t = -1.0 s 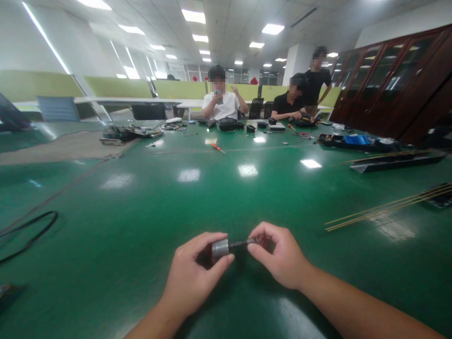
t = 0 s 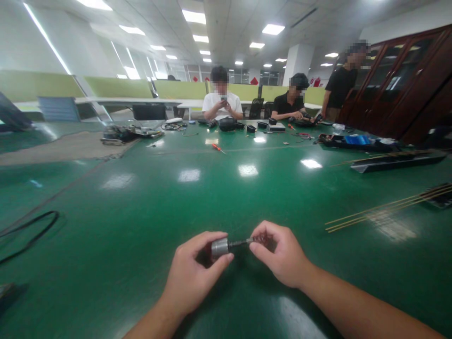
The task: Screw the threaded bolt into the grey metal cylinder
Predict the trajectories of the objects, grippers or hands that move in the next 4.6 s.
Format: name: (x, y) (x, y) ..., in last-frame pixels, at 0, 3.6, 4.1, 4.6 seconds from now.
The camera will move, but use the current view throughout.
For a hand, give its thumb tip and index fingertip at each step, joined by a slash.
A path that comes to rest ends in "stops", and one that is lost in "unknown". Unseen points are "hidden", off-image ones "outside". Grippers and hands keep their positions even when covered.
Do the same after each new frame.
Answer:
right hand: (251, 245)/(253, 245) (242, 270)/(244, 264) (240, 272)/(244, 265) (243, 272)/(238, 251)

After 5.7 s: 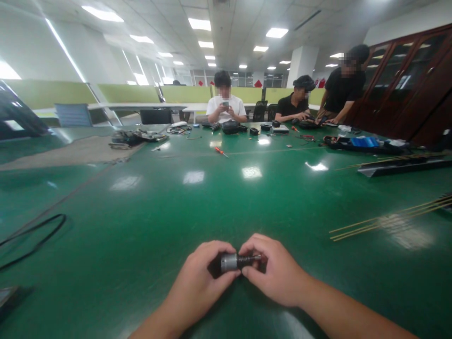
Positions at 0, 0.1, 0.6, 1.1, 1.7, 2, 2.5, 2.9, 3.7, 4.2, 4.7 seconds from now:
left hand: (233, 268)/(236, 257) (233, 267)/(236, 256) (235, 268)/(235, 257) (234, 268)/(235, 257) (234, 267)/(233, 255) (233, 266)/(234, 254) (233, 266)/(233, 254) (233, 265)/(232, 253) (232, 264)/(231, 252) stops
right hand: (248, 271)/(239, 260) (247, 270)/(239, 261) (244, 266)/(241, 262) (245, 264)/(243, 263) (245, 263)/(243, 262) (245, 263)/(243, 262) (246, 263)/(244, 262) (246, 262)/(245, 261) (245, 260)/(246, 259) (247, 258)/(248, 256) (247, 256)/(248, 255)

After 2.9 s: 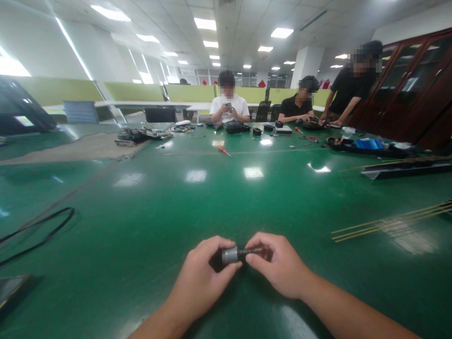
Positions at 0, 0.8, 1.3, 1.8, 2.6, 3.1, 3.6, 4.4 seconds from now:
grey metal cylinder with threaded bolt: (236, 254) (235, 254) (234, 252) (233, 251) (231, 250) stops
right hand: (248, 258)/(247, 258) (247, 256)/(248, 256) (249, 254)/(250, 253) (249, 253)/(250, 251) (250, 251)/(251, 250) stops

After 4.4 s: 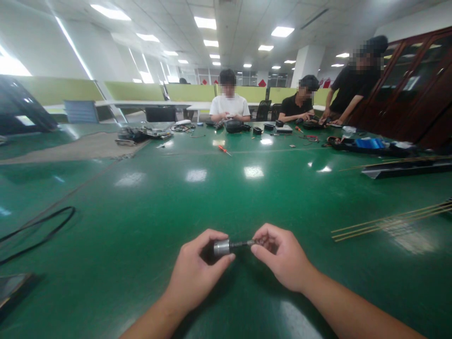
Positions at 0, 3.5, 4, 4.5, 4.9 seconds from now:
right hand: (253, 248)/(253, 246) outside/(228, 311) outside/(229, 312) (241, 316)/(228, 284) (258, 268)/(242, 245)

